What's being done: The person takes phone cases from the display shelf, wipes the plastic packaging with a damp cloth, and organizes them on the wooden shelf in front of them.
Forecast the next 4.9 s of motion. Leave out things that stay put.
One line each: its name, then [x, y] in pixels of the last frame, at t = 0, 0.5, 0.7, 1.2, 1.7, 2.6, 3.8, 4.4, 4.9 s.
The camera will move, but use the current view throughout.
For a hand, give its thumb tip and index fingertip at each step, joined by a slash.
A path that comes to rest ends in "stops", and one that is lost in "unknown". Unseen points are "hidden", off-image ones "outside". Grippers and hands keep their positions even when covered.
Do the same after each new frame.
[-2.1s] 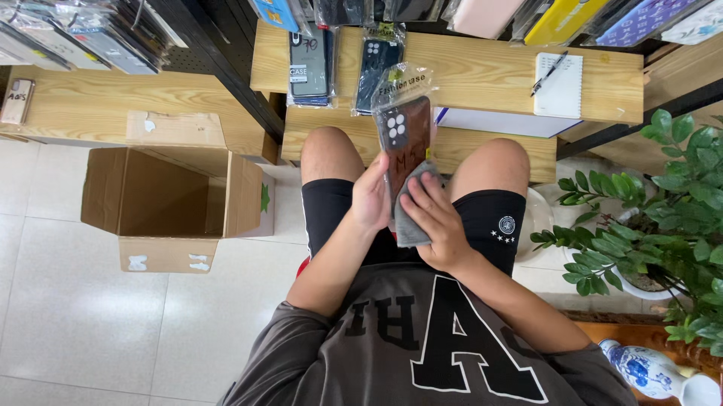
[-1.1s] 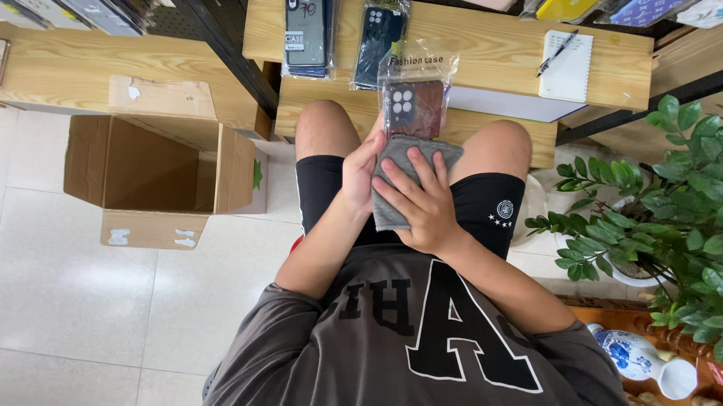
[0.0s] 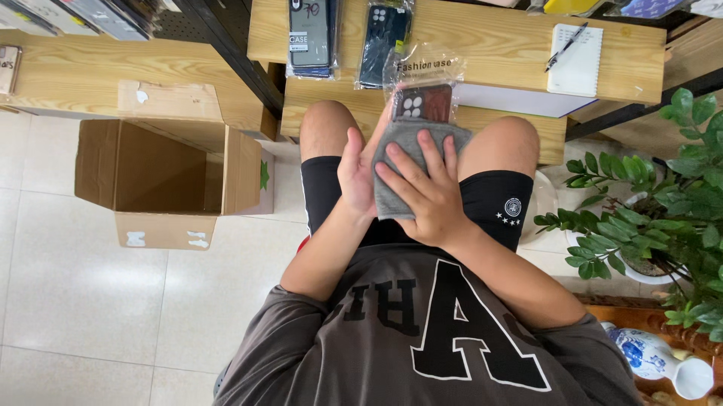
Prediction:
brown phone case in plastic sleeve: [420, 118] [377, 110] [386, 113] [402, 135] [367, 106] [403, 119] [429, 141] [433, 160] [426, 166]
gray cloth: [413, 167] [415, 199] [457, 165] [418, 130] [410, 190] [405, 174] [430, 157] [464, 143] [424, 152]
left hand: [352, 135]/[402, 94] [368, 121]/[345, 72] [375, 125]/[358, 75] [374, 139]/[392, 93] [363, 120]/[327, 75] [378, 129]/[379, 81] [434, 172]/[436, 143] [444, 180]/[458, 148] [427, 167]/[434, 115]
right hand: [383, 209]/[375, 171] [414, 213]/[407, 191] [493, 159]/[485, 157] [400, 170]/[396, 133] [412, 201]/[409, 172] [390, 213]/[375, 185] [407, 208]/[392, 164] [468, 133]/[451, 113] [407, 188]/[388, 156]

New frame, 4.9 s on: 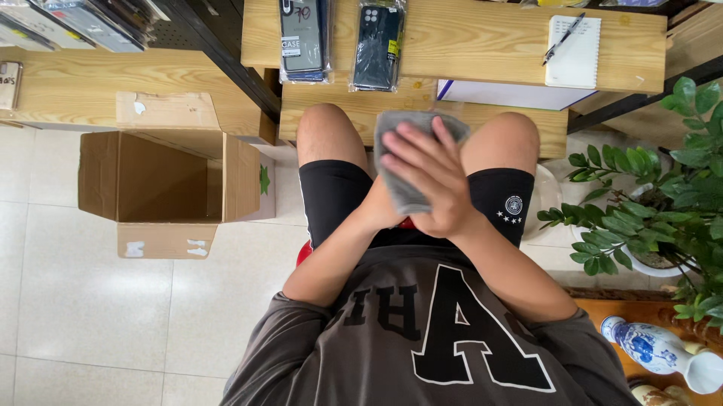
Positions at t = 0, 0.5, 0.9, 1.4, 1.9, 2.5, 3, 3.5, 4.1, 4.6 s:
brown phone case in plastic sleeve: [421, 168] [415, 173] [424, 184] [417, 205] [410, 192] [403, 151] [377, 136] [404, 136] [392, 118] [419, 177]
gray cloth: [416, 156] [437, 151] [493, 132] [442, 135] [438, 137] [410, 199] [441, 190] [447, 177] [403, 186] [447, 123]
left hand: [423, 169]/[427, 116] [433, 193]/[448, 165] [425, 161]/[433, 119] [362, 157]/[436, 142] [378, 157]/[438, 124] [381, 139]/[391, 90] [333, 104]/[334, 83] [377, 126]/[335, 101] [347, 126]/[415, 113] [409, 168]/[432, 142]
right hand: [400, 193]/[380, 162] [432, 166]/[420, 131] [511, 132]/[509, 119] [411, 169]/[403, 129] [420, 180]/[439, 123] [396, 238]/[377, 217] [458, 179]/[452, 172] [429, 162]/[433, 155] [381, 238]/[368, 201] [417, 156]/[409, 112]

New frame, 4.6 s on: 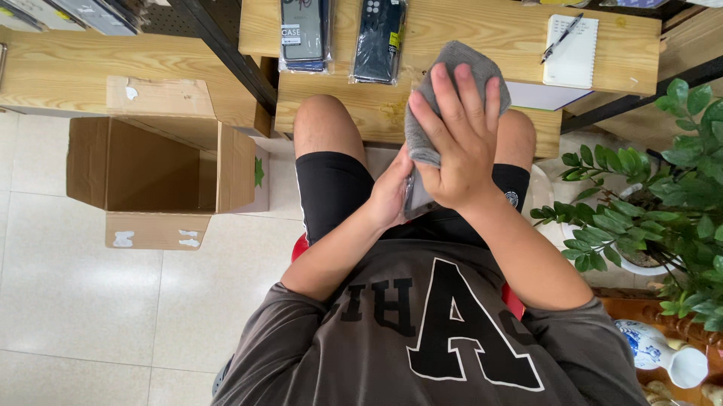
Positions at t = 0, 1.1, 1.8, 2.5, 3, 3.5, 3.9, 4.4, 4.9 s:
brown phone case in plastic sleeve: [418, 169] [416, 142] [374, 110] [420, 135] [405, 120] [448, 185] [425, 173] [437, 148] [433, 153]
gray cloth: [450, 113] [442, 116] [412, 193] [488, 109] [407, 167] [454, 122] [456, 113] [466, 130] [422, 133]
left hand: [409, 159]/[432, 135] [406, 151]/[417, 113] [352, 127]/[352, 97] [397, 150]/[405, 103] [345, 135]/[384, 88] [438, 178]/[429, 128] [422, 175]/[434, 123] [429, 172]/[449, 121] [420, 161]/[427, 150]
right hand: [418, 145]/[411, 101] [410, 176]/[407, 111] [409, 202]/[413, 161] [529, 91]/[515, 60] [380, 224]/[375, 172] [454, 124]/[440, 82] [443, 152]/[446, 102] [474, 111]/[453, 106] [392, 165]/[382, 139]

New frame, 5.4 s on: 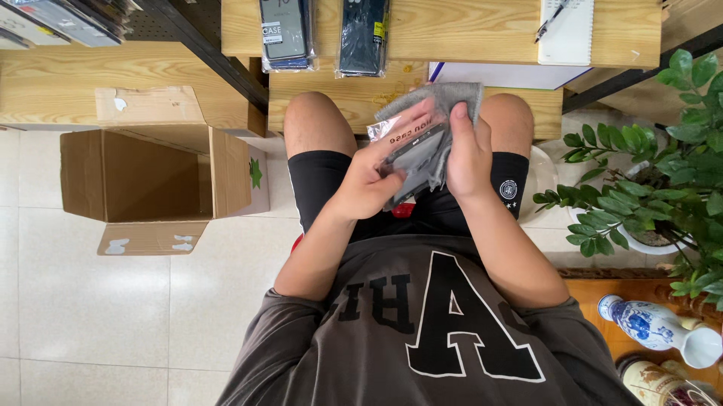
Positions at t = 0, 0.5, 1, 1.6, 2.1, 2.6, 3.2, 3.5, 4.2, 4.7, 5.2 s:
brown phone case in plastic sleeve: [416, 156] [412, 135] [412, 133] [380, 117] [367, 110] [391, 108] [378, 115] [410, 141] [408, 146] [402, 150] [395, 167]
gray cloth: [446, 126] [468, 139] [461, 106] [390, 185] [455, 151] [391, 150] [446, 160] [458, 123] [434, 127] [479, 118] [453, 130]
left hand: [409, 174]/[431, 123] [398, 130]/[363, 88] [373, 130]/[430, 121] [366, 130]/[385, 93] [346, 122]/[340, 78] [360, 136]/[389, 111] [372, 130]/[348, 81] [411, 151]/[393, 102] [420, 163]/[434, 131] [412, 145]/[407, 101] [404, 151]/[400, 111]
right hand: [459, 119]/[439, 104] [478, 105]/[453, 94] [472, 161]/[478, 91] [379, 227]/[356, 200] [485, 147]/[470, 141] [365, 200]/[356, 163] [475, 152]/[464, 154] [461, 157]/[459, 123] [432, 110]/[414, 91] [506, 123]/[500, 108] [446, 114]/[437, 101]

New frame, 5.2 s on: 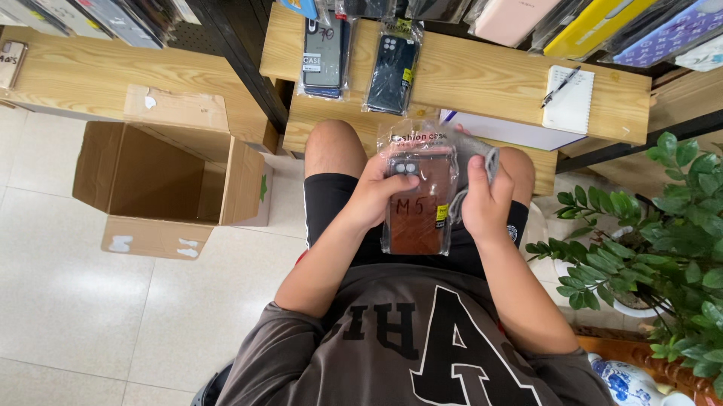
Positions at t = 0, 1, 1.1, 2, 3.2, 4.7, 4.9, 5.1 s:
brown phone case in plastic sleeve: [418, 196] [425, 195] [417, 187] [374, 156] [441, 155] [407, 131] [395, 125] [408, 137]
gray cloth: [472, 171] [482, 164] [480, 162] [424, 236] [492, 153] [413, 197] [426, 213] [433, 213]
left hand: [429, 184]/[430, 147] [441, 187]/[445, 149] [413, 163]/[422, 130] [345, 132]/[357, 109] [436, 189]/[439, 170] [394, 149]/[404, 122] [382, 145]/[391, 116] [388, 166]/[400, 133]
right hand: [468, 157]/[460, 144] [490, 155]/[481, 143] [506, 170]/[504, 150] [432, 236]/[420, 219] [487, 160]/[494, 124] [398, 236]/[390, 212] [429, 229]/[417, 207] [451, 200]/[444, 197]

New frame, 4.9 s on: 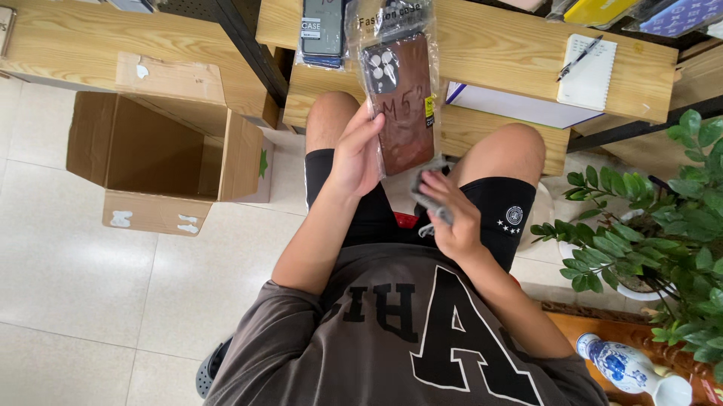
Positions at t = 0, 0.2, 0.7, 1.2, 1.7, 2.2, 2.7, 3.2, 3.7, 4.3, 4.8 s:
brown phone case in plastic sleeve: [400, 99] [413, 113] [452, 107] [489, 59] [501, 53] [494, 55] stops
gray cloth: [429, 194] [437, 194] [424, 191] [420, 192] [418, 192] [416, 192] [423, 186] [457, 147] [472, 154] [466, 88] [418, 178]
dark blue phone case in plastic sleeve: [395, 23] [395, 23] [395, 23] [395, 23] [395, 23] [408, 34] [405, 39] [445, 84] [428, 102] [425, 143] [421, 107]
left hand: [385, 120]/[395, 89] [391, 143]/[405, 108] [444, 103]/[438, 90] [496, 88]/[493, 43] [496, 107]/[499, 44] [407, 90]/[393, 43] [404, 90]/[393, 67] [426, 157]/[424, 150] [415, 127]/[420, 80] [429, 170]/[425, 104] [396, 125]/[392, 71]
right hand: [433, 211]/[421, 187] [456, 180]/[449, 177] [438, 179]/[427, 183] [435, 181]/[422, 189] [433, 180]/[419, 185] [432, 178]/[419, 182] [440, 174]/[432, 175] [449, 128]/[443, 135] [473, 139]/[467, 148] [421, 147]/[424, 98] [403, 209]/[393, 186]

